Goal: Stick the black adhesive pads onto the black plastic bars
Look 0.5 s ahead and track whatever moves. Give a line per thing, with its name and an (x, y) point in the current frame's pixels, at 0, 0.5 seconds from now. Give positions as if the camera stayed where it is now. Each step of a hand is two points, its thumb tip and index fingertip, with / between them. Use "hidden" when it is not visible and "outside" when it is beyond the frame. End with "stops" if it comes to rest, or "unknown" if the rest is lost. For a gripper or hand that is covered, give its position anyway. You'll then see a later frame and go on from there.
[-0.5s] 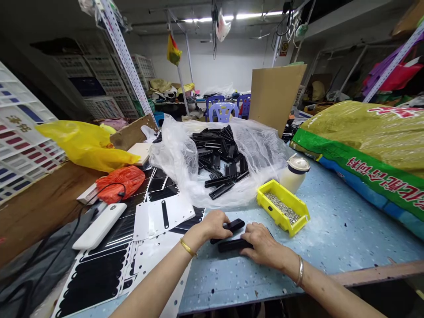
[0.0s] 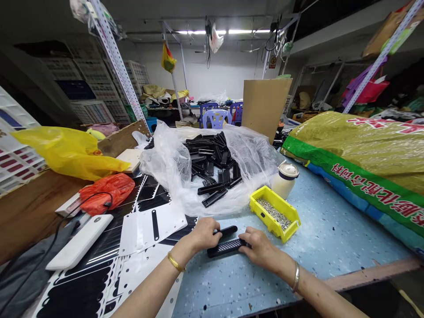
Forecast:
left hand: (220, 235)/(219, 240) (213, 255)/(211, 241)
right hand: (242, 248)/(241, 247) (238, 248)/(235, 227)

